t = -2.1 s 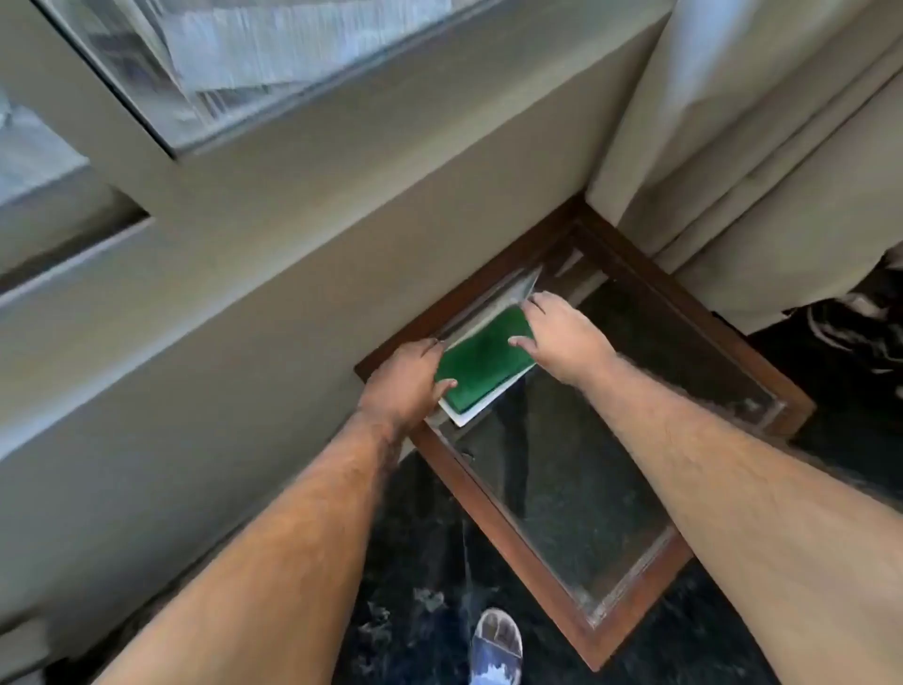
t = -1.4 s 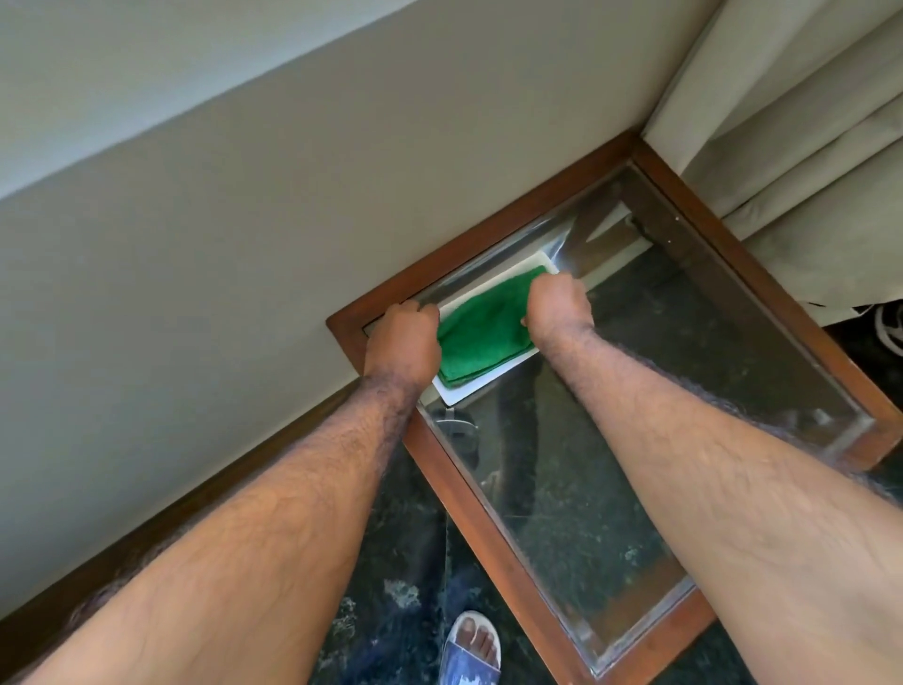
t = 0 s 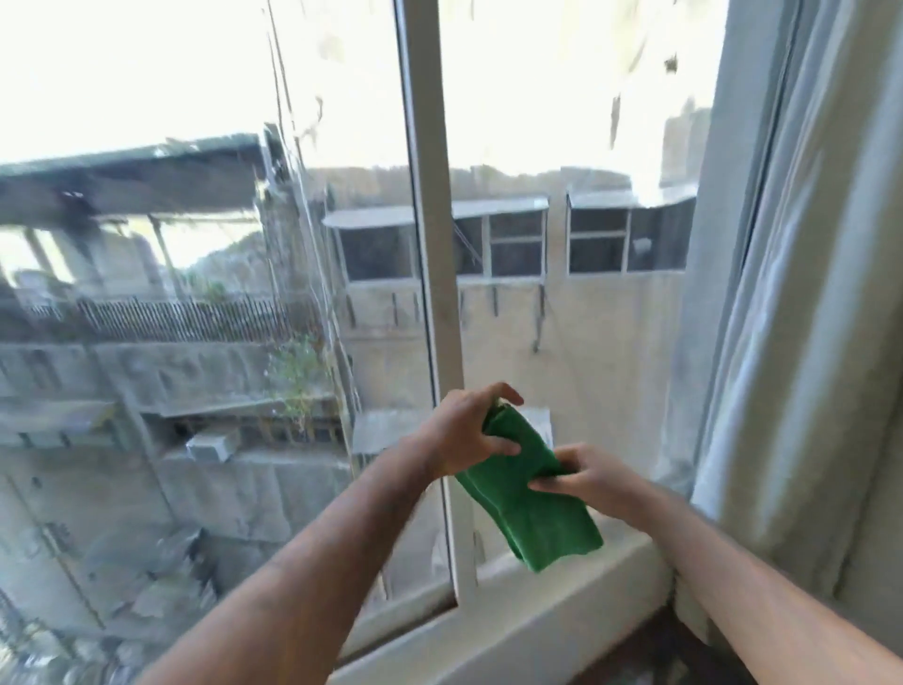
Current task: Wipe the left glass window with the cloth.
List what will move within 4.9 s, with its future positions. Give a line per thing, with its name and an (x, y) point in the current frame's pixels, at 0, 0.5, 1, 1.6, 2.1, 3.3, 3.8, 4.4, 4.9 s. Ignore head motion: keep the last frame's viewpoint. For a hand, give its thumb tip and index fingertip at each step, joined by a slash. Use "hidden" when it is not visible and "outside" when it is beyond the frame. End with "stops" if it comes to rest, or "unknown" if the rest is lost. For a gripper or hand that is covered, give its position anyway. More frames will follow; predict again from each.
folded green cloth: (525, 489) (302, 243) outside outside (153, 16) (260, 101) outside outside (304, 162)
left hand: (511, 450)/(516, 407) (260, 144)/(280, 113) outside outside (235, 60)/outside (325, 131)/(274, 53) outside outside (350, 184)/(320, 121)
right hand: (535, 491)/(527, 486) (363, 288)/(363, 279) (165, 44)/(202, 108) (522, 13)/outside outside stops

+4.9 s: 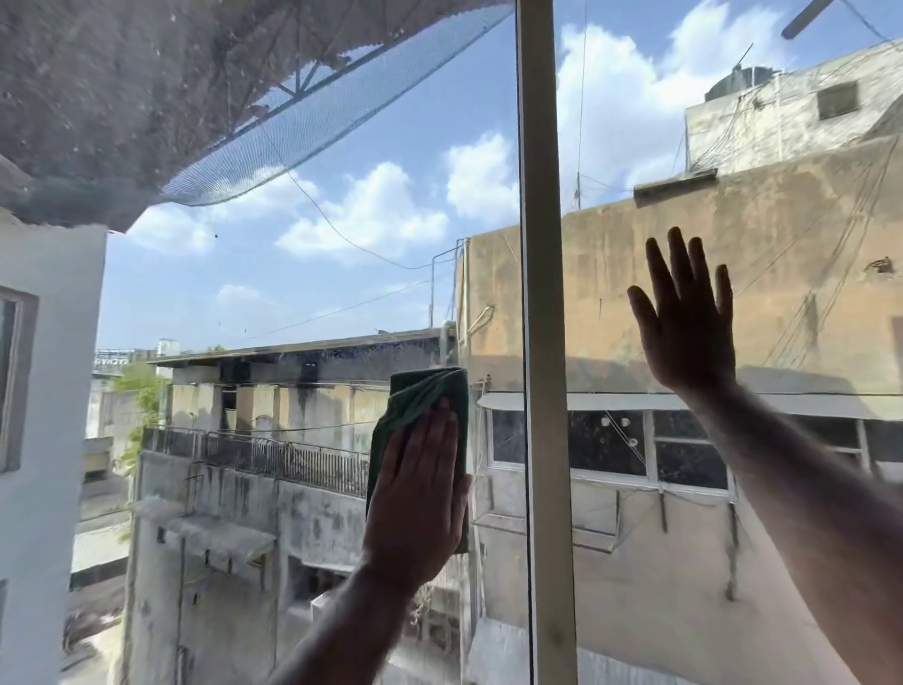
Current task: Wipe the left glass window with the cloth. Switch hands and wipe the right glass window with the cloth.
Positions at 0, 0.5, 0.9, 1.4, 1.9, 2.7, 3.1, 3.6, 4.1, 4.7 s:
folded green cloth: (420, 459) (437, 288) (460, 444) (453, 335) (453, 352) (449, 352) (547, 310) (618, 337) (611, 334) (632, 281)
left hand: (465, 474)/(446, 416) (480, 299)/(452, 251) (499, 464)/(498, 404) (497, 346)/(474, 295) (437, 302)/(472, 287) (451, 303)/(439, 280) (546, 254)/(524, 223) (613, 275)/(602, 249) (482, 245)/(460, 225) (455, 311)/(425, 259)
right hand: (641, 290)/(662, 240) (640, 289)/(661, 240) (640, 289)/(660, 239) (641, 287)/(660, 238) (482, 405)/(492, 408) (478, 407)/(486, 390) (578, 377)/(600, 377) (665, 389)/(674, 366) (600, 331)/(621, 282) (593, 271)/(632, 218)

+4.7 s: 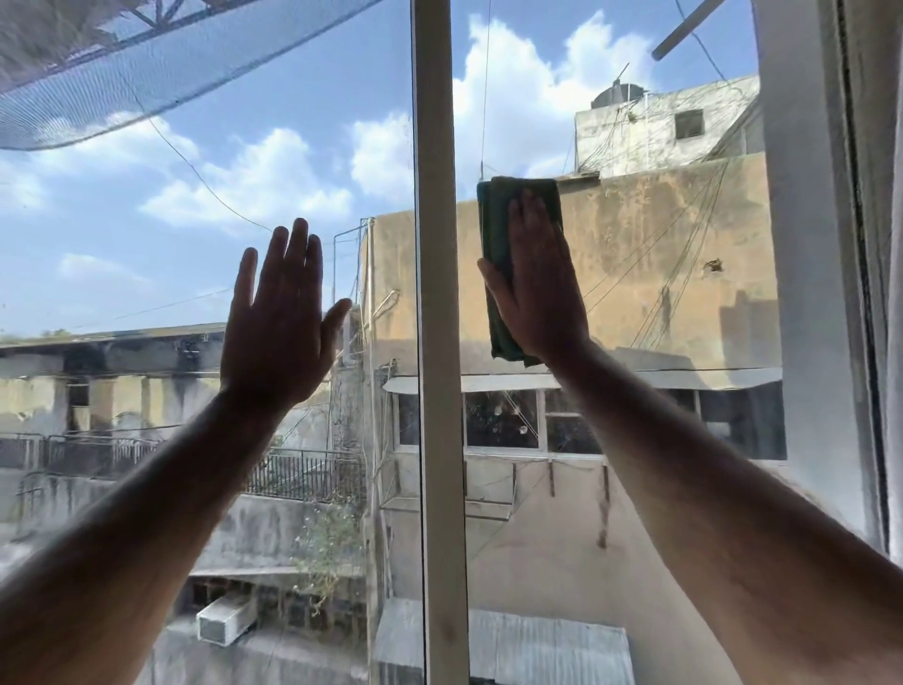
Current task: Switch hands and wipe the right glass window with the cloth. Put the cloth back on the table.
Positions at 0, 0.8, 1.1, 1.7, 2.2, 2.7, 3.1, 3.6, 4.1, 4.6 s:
folded green cloth: (523, 270) (529, 320) (519, 417) (528, 404) (533, 280) (546, 397) (549, 398) (584, 415) outside outside
left hand: (340, 295)/(303, 233) (341, 296)/(306, 233) (343, 300)/(307, 236) (340, 297)/(305, 234) (340, 295)/(306, 232) (355, 285)/(312, 235) (522, 328)/(522, 291) (537, 349)/(547, 328) outside outside
right hand: (487, 257)/(525, 206) (499, 310)/(537, 268) (490, 425)/(490, 367) (505, 408)/(511, 355) (515, 259)/(543, 219) (513, 391)/(533, 339) (531, 391)/(536, 353) (607, 435)/(618, 427) outside outside

